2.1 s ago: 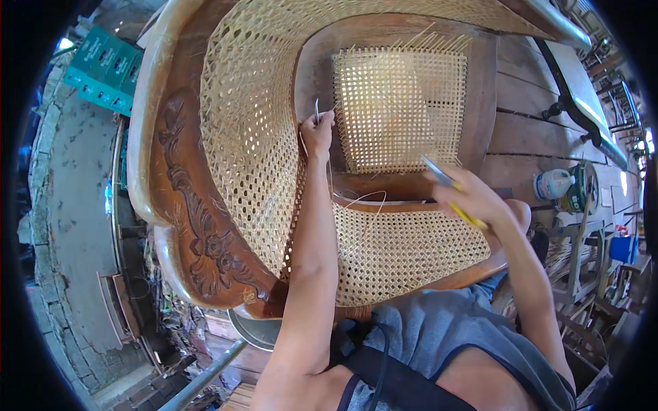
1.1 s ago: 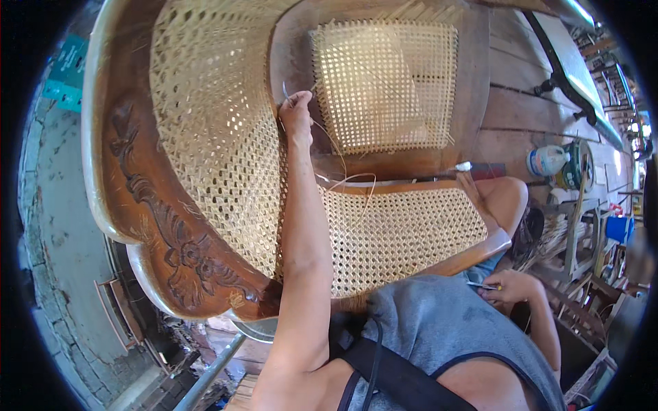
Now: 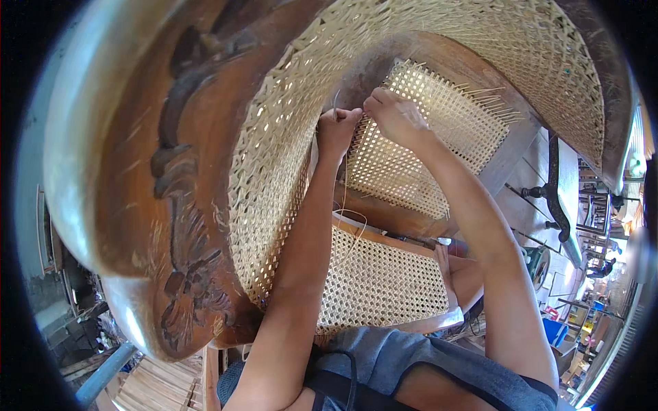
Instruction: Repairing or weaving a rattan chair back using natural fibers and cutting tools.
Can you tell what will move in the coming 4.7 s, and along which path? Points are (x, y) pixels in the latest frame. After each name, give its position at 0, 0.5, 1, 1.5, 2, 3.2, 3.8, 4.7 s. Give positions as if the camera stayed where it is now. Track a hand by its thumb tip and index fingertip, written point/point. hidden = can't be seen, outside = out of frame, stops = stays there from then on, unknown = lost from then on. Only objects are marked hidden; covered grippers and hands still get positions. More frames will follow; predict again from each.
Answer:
metal weaving tweezers: (335, 106) (343, 109) (343, 105) (450, 140) (404, 114) (386, 104) (428, 98) (398, 109)
long thin rattan strand: (345, 175) (354, 213) (354, 211) (366, 220) (365, 95) (378, 103) (356, 107) (380, 101)
left hand: (359, 111)/(352, 120) (360, 111)/(349, 125) (362, 118)/(355, 121) (415, 152)/(416, 143) (359, 97)/(355, 97) (369, 103)/(366, 102) (347, 108)/(348, 106) (373, 100)/(369, 99)
right hand: (370, 111)/(374, 109) (366, 114)/(371, 109) (370, 105)/(373, 99) (480, 131)/(476, 125) (403, 118)/(397, 118) (393, 114)/(395, 115) (425, 97)/(439, 108) (411, 117)/(410, 121)

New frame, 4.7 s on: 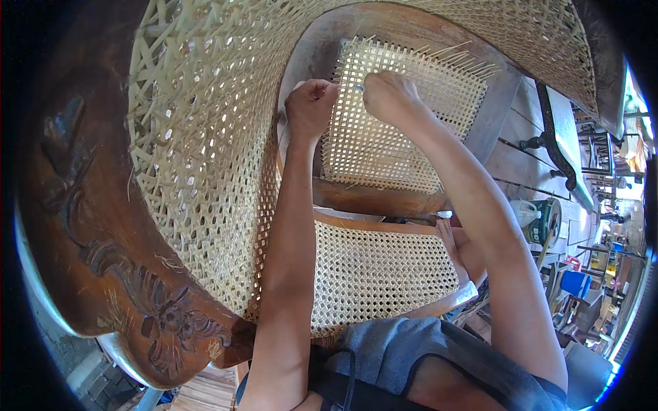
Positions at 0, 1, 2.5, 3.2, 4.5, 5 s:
metal weaving tweezers: (361, 89) hidden hidden hidden (414, 40) (453, 52)
long thin rattan strand: (341, 86) (287, 115) (293, 125) (296, 118) (315, 178) (302, 121)
left hand: (332, 87)/(330, 87) (342, 88)/(339, 85) (342, 79)/(338, 82) (354, 83)/(349, 80) (332, 92)/(323, 99) (401, 65)/(403, 64)
right hand: (377, 95)/(377, 99) (365, 83)/(372, 84) (371, 81)/(370, 76) (369, 79)/(380, 79) (394, 44)/(397, 48) (423, 52)/(413, 59)

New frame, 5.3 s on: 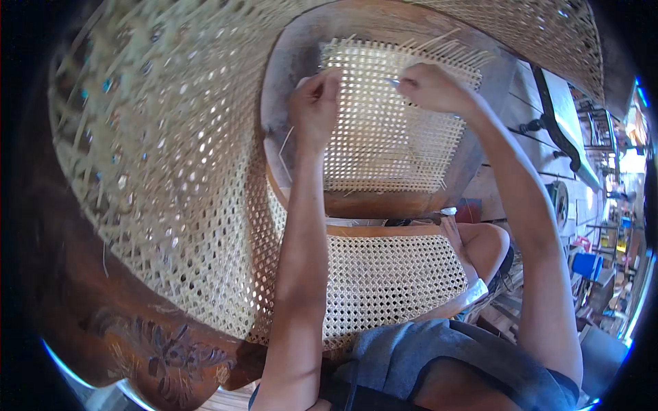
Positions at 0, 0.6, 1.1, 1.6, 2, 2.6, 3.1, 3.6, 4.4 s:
metal weaving tweezers: (397, 82) hidden hidden (393, 98) (389, 83) (408, 105) (411, 36) (371, 76) (396, 70)
long thin rattan strand: (286, 140) (284, 139) (284, 141) (284, 139) (284, 138) (286, 132) (293, 126) stops
left hand: (337, 75)/(338, 73) (333, 79)/(327, 80) (338, 79)/(333, 81) (335, 77)/(331, 79) (338, 77)/(333, 77) (344, 86)/(339, 84) (348, 84)/(339, 78) (342, 74)/(343, 75) (348, 72)/(343, 75)
right hand: (398, 80)/(405, 84) (355, 79)/(355, 77) (366, 75)/(365, 71) (369, 79)/(373, 85) (364, 78)/(376, 82) (380, 77)/(390, 83) (402, 44)/(404, 37) (388, 82)/(390, 80) (372, 70)/(371, 68)

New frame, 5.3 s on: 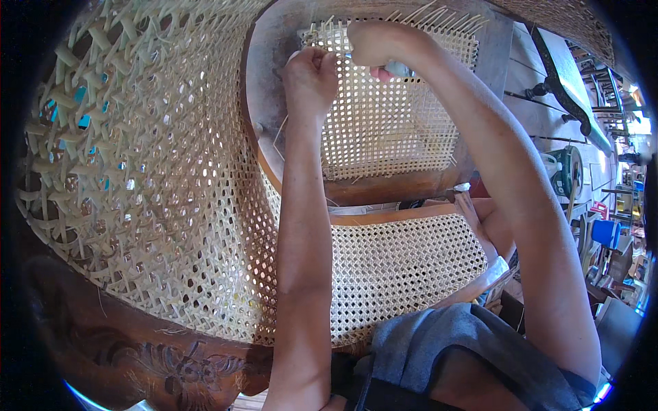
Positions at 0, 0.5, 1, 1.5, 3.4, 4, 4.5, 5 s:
metal weaving tweezers: (391, 67) (347, 58) hidden hidden (357, 48) (357, 48) (361, 45) (364, 42)
left hand: (328, 56)/(328, 59) (340, 60)/(336, 58) (340, 63)/(330, 64) (337, 56)/(329, 49) (332, 53)/(332, 59) (336, 49)/(333, 52) (346, 56)/(339, 55) (384, 24)/(380, 21)
right hand: (371, 56)/(375, 63) (358, 54)/(373, 58) (388, 20)/(399, 23) (442, 14)/(444, 18) (370, 46)/(371, 45) (375, 36)/(377, 40) (369, 37)/(380, 25) (403, 14)/(434, 22)

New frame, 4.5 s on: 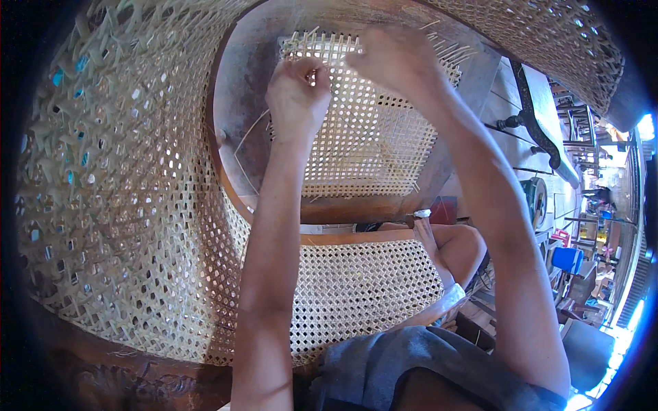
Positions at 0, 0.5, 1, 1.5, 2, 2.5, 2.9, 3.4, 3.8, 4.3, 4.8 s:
metal weaving tweezers: (343, 60) (347, 58) (351, 56) hidden hidden hidden (368, 46) (356, 50) (357, 49) (362, 51) (367, 54)
left hand: (325, 70)/(318, 67) (372, 42)/(368, 38) (325, 61)/(325, 64) (326, 59)/(322, 62) (330, 65)/(329, 62) (358, 52)/(351, 51) (337, 44)/(338, 57) (336, 49)/(333, 59) (340, 46)/(338, 51) (343, 55)/(340, 48) (348, 43)/(351, 50)
right hand: (354, 53)/(367, 43) (394, 35)/(423, 47) (370, 53)/(373, 53) (358, 55)/(357, 53) (357, 55)/(379, 57) (397, 33)/(411, 48) (384, 50)/(384, 45) (369, 47)/(369, 37) (376, 46)/(375, 46) (387, 29)/(418, 37) (380, 57)/(389, 59)

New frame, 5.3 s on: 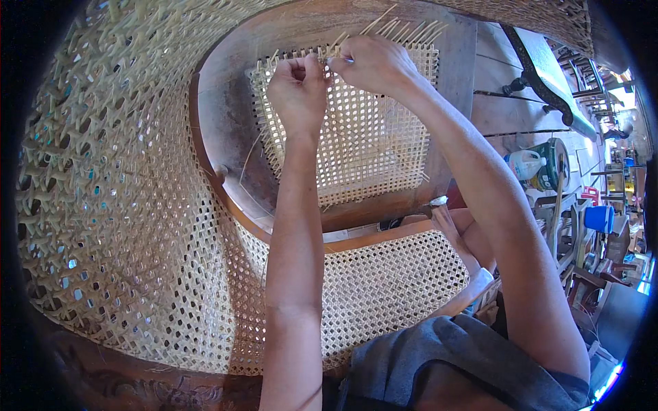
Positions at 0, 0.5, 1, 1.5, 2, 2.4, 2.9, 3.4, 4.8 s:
metal weaving tweezers: (334, 64) (346, 55) (355, 43) (364, 32) (357, 19) (346, 32) (333, 45) (345, 45) (255, 140)
long thin rattan strand: (250, 154) (251, 152) (250, 155) (256, 137) (257, 141) (260, 139) (260, 140) (262, 144) (296, 217)
left hand: (314, 56)/(313, 66) (318, 58)/(316, 60) (318, 59)/(316, 61) (242, 130)/(233, 130) (260, 143)/(250, 150) (264, 145)/(255, 152) (266, 144)/(258, 150) (268, 146)/(256, 151) (264, 136)/(255, 136)
right hand: (338, 63)/(356, 64) (351, 57)/(364, 57) (327, 46)/(348, 49) (343, 40)/(343, 34) (348, 32)/(352, 18) (344, 40)/(345, 26) (319, 57)/(326, 46) (332, 48)/(341, 38) (490, 337)/(483, 326)

